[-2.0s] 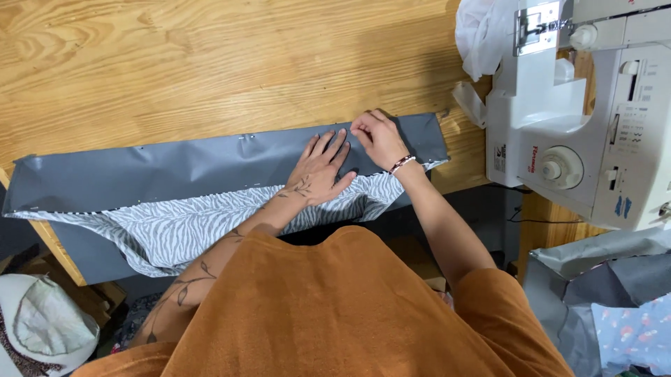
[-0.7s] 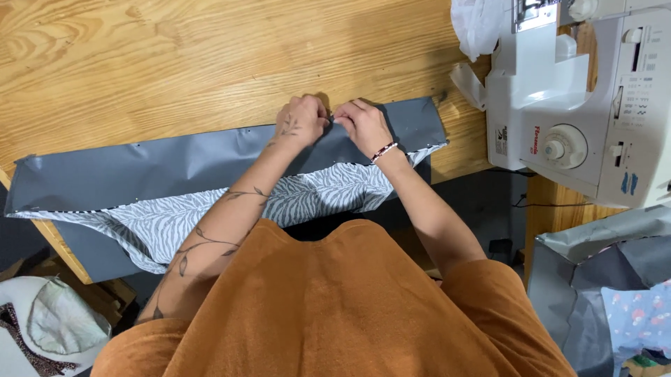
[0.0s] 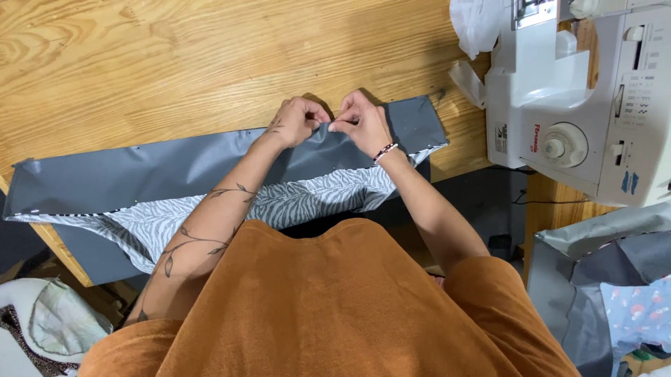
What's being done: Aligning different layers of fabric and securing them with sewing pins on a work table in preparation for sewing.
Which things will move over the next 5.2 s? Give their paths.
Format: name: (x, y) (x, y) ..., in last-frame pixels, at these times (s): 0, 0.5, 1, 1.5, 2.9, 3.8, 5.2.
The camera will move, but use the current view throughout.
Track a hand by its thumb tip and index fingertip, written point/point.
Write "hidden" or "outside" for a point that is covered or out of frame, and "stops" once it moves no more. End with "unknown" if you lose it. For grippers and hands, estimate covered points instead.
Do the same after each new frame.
gray and zebra-print fabric piece: (225, 186) (224, 170) (244, 149) (261, 148) (329, 156) (324, 158) (320, 159)
sewing pin: hidden hidden (439, 39) (420, 104) (435, 102) (441, 98) (435, 99)
left hand: (318, 123)/(327, 122) (351, 104)/(356, 100) (382, 109)/(387, 102) (398, 103)/(404, 95) (427, 90)/(430, 96) (419, 95)/(423, 90) (411, 99)/(419, 98)
right hand: (331, 128)/(341, 113) outside (445, 49)/(440, 48) (412, 116)/(413, 110) (433, 105)/(437, 101) (443, 97)/(448, 98) (437, 99)/(440, 99)

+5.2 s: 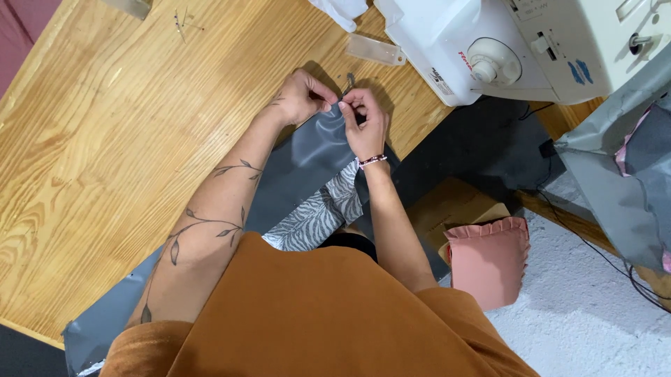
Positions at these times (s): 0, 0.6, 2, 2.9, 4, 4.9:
gray and zebra-print fabric piece: (273, 215) (246, 241) (238, 289) outside outside outside
left hand: (331, 106)/(337, 99) (255, 176)/(263, 172) (185, 376)/(189, 376) outside outside outside
right hand: (343, 101)/(345, 100) (385, 110)/(383, 105) outside outside outside outside

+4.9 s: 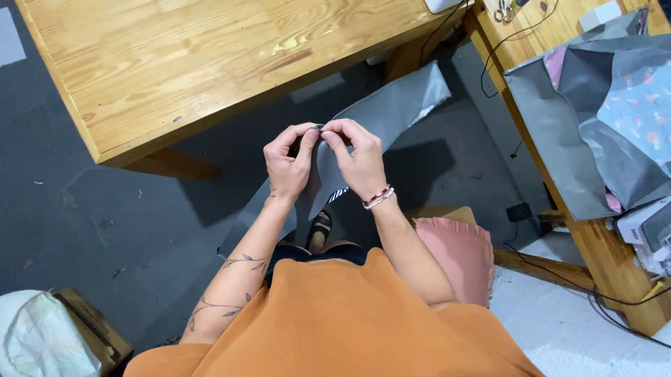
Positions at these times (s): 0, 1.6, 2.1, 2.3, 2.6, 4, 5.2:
gray and zebra-print fabric piece: (327, 168) (374, 141) (418, 130) (411, 145) (372, 158) (245, 77) (250, 79)
left hand: (311, 128)/(321, 127) (263, 226)/(261, 216) (256, 204)/(251, 200) (224, 197)/(214, 191) (184, 187)/(183, 186) (23, 52)/(27, 64) (70, 48)/(78, 58)
right hand: (327, 130)/(323, 132) (477, 12)/(472, 4) unknown

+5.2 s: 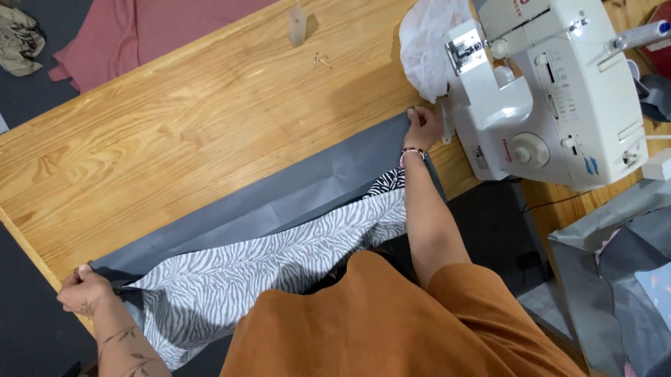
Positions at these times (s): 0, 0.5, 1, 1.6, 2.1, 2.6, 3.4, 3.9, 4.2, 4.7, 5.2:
white plastic bag: (428, 44) (428, 44) (428, 44) (421, 25) (417, 32) stops
left hand: (80, 265)/(89, 271) (197, 184)/(174, 182) (405, 154)/(411, 127) (406, 155)/(410, 129) (407, 179)/(404, 147) (402, 167)/(402, 160) (394, 161)/(400, 129) (397, 146)/(401, 128) (394, 151)/(398, 135) (401, 146)/(401, 127) (392, 147)/(400, 124)
right hand: (411, 110)/(413, 109) (401, 108)/(408, 107) (413, 105)/(414, 106) (419, 61)/(424, 48) (401, 125)/(409, 108) (399, 138)/(405, 110) (397, 142)/(410, 111) (399, 148)/(408, 112) (376, 102)/(378, 87) (343, 77)/(339, 73) (417, 119)/(412, 117)

